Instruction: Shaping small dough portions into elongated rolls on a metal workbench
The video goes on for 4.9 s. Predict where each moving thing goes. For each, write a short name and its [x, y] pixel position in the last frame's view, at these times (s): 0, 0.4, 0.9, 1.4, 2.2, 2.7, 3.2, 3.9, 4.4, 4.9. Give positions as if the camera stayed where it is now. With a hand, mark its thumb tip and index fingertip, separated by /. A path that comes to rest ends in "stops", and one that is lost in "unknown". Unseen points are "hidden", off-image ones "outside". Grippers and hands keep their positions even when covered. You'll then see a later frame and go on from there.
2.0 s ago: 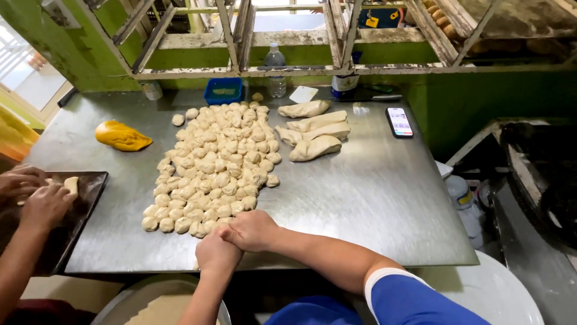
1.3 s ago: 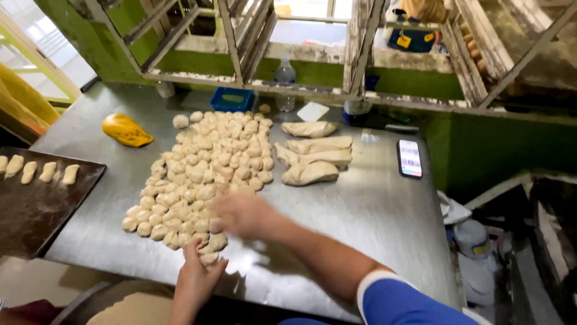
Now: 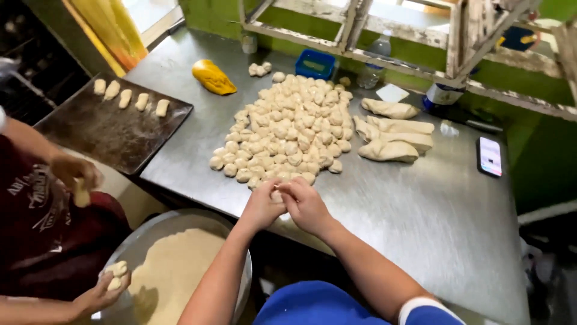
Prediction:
long dough strip: [389, 151] [389, 151] [389, 151] [389, 151] [383, 226] [386, 225] [389, 238] [383, 230] [396, 225] [334, 220]
small dough piece: [278, 194] [272, 214] [265, 237] [259, 259] hidden hidden hidden hidden hidden hidden
left hand: [292, 202]/[284, 184] [271, 199]/[272, 200] [288, 198]/[265, 203] [282, 260]/[263, 258] [369, 220]/[372, 209] [391, 209]/[394, 188] [356, 223]/[352, 212] [343, 221]/[327, 224] [416, 230]/[420, 184] [335, 196]/[334, 193]
right hand: [282, 194]/[276, 183] [261, 187]/[277, 197] [314, 206]/[307, 193] [364, 155]/[378, 133] [409, 223]/[411, 218] [401, 207]/[413, 194] [421, 259]/[433, 234] [458, 245]/[460, 233] [410, 218]/[412, 219] [333, 194]/[343, 185]

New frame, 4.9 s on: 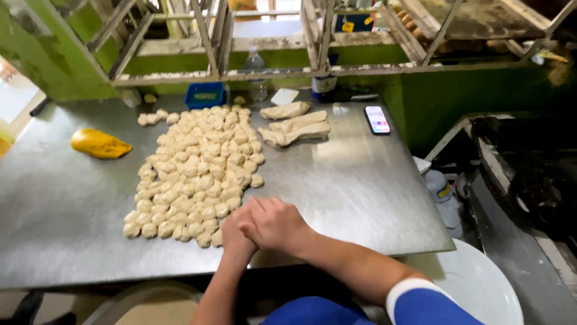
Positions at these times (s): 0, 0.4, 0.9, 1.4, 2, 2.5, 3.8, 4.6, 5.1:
long dough strip: [273, 239] [235, 255] [253, 246] [252, 252] [254, 247] [256, 237] [221, 268] [217, 246] [213, 232]
left hand: [260, 217]/[259, 215] [231, 232]/[225, 243] [241, 224]/[227, 217] [231, 220]/[219, 220] [243, 227]/[243, 226] [245, 212]/[216, 195] [211, 234]/[206, 234] [218, 227]/[217, 231] [221, 236]/[219, 231]
right hand: [244, 221]/[253, 208] [235, 270]/[249, 268] [229, 217]/[218, 217] [223, 219]/[228, 219] [208, 215]/[231, 220] [226, 206]/[229, 210] [218, 254]/[224, 254] [229, 234]/[247, 233] [211, 222]/[200, 223]

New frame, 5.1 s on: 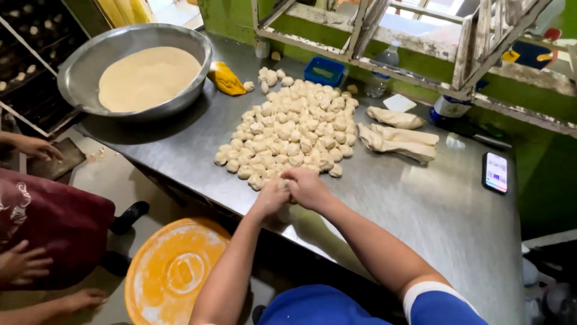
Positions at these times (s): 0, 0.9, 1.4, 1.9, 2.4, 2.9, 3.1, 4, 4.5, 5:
long dough strip: [283, 190] [293, 181] [287, 198] [285, 203] [291, 199] [297, 184] [288, 192] [245, 231] hidden hidden
long dough strip: [397, 147] [397, 147] [397, 147] [397, 147] [397, 147] [397, 147] [397, 147] [397, 147] [391, 134] [415, 233]
left hand: [287, 197]/[287, 192] [304, 191]/[297, 188] [297, 178]/[272, 170] [286, 184]/[281, 185] [309, 187]/[279, 175] [301, 186]/[296, 188] [297, 184]/[296, 192] [268, 232]/[246, 238] [344, 195]/[331, 174] [397, 221]/[396, 211]
right hand: [290, 180]/[279, 176] [300, 178]/[286, 174] [280, 164]/[282, 148] [269, 166]/[274, 175] [323, 111]/[353, 91] [300, 180]/[292, 175] [293, 174]/[302, 186] [376, 164]/[393, 155] [398, 140]/[398, 133] [452, 220]/[450, 215]

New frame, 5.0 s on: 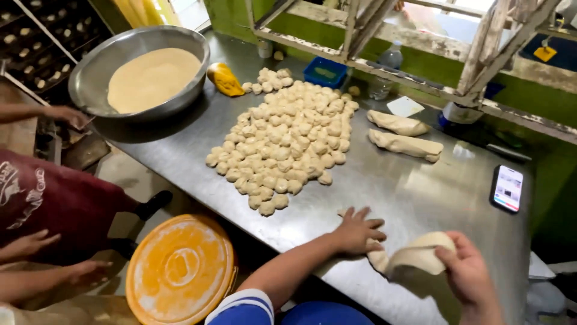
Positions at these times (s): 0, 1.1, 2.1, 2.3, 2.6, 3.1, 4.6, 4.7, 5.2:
long dough strip: [401, 256] [392, 235] [370, 257] [385, 250] [395, 226] [388, 239] [315, 229] [320, 231] [323, 233]
left hand: [382, 242]/[385, 230] [377, 214]/[372, 202] [364, 273]/[366, 260] [378, 254]/[372, 224] [381, 211]/[365, 190] [339, 248]/[341, 225] [333, 206]/[316, 186] [334, 208]/[327, 175] [361, 204]/[350, 211]
right hand: [439, 248]/[439, 242] [400, 216]/[422, 200] [363, 276]/[374, 250] [399, 264]/[409, 246] [428, 209]/[453, 204] [454, 274]/[454, 260] [377, 196]/[404, 179] [363, 194]/[365, 186] [353, 190]/[349, 195]

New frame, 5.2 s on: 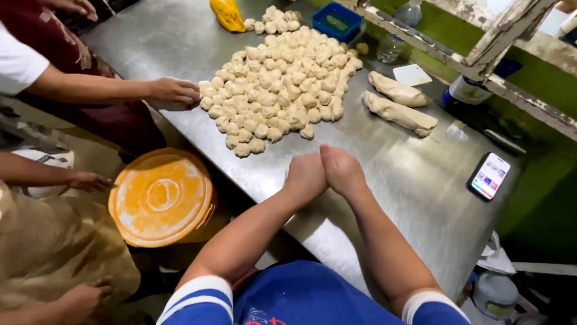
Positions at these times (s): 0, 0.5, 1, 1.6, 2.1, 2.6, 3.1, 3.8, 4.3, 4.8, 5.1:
long dough strip: [289, 188] [292, 190] [292, 199] [296, 190] [283, 182] [282, 179] [281, 177] [272, 173] [289, 164] [296, 167] [300, 168]
left hand: [332, 167]/[322, 172] [314, 177]/[307, 138] [312, 173]/[308, 174] [313, 181]/[309, 169] [305, 164]/[284, 146] [307, 168]/[302, 171] [290, 164]/[288, 137] [286, 154]/[272, 150] [290, 175]/[294, 156] [295, 163]/[288, 164] [316, 175]/[300, 152]
right hand: [325, 149]/[322, 156] [321, 158]/[319, 149] [302, 163]/[304, 178] [319, 160]/[314, 155] [313, 155]/[316, 152] [298, 147]/[300, 154] [306, 148]/[313, 129] [281, 169]/[280, 166] [296, 165]/[292, 156] [285, 189]/[288, 198] [360, 139]/[384, 139]

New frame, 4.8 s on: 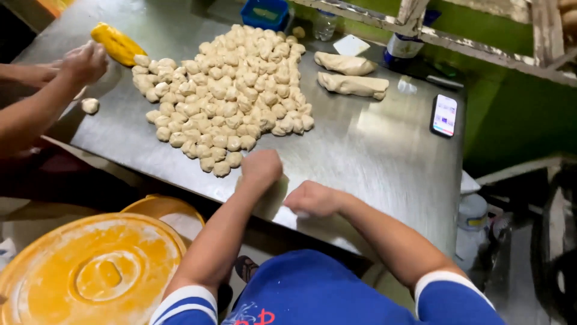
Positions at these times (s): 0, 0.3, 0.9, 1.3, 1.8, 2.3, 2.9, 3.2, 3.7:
long dough strip: [284, 166] [289, 166] [263, 181] [237, 182] [264, 167] [291, 151] [287, 164] stops
left hand: [278, 162]/[271, 165] [308, 167]/[281, 150] [299, 160]/[296, 171] [296, 177]/[277, 157] [298, 175]/[291, 174] [318, 151]/[285, 153] [292, 161]/[285, 168] [268, 156]/[263, 164] [292, 173]/[275, 149]
right hand: [285, 191]/[289, 198] [335, 119]/[356, 111] [289, 156]/[296, 167] [315, 137]/[338, 120] [289, 157]/[285, 160] [332, 93]/[342, 79] [284, 148]/[281, 154] [265, 174]/[275, 186] [296, 128]/[297, 130]

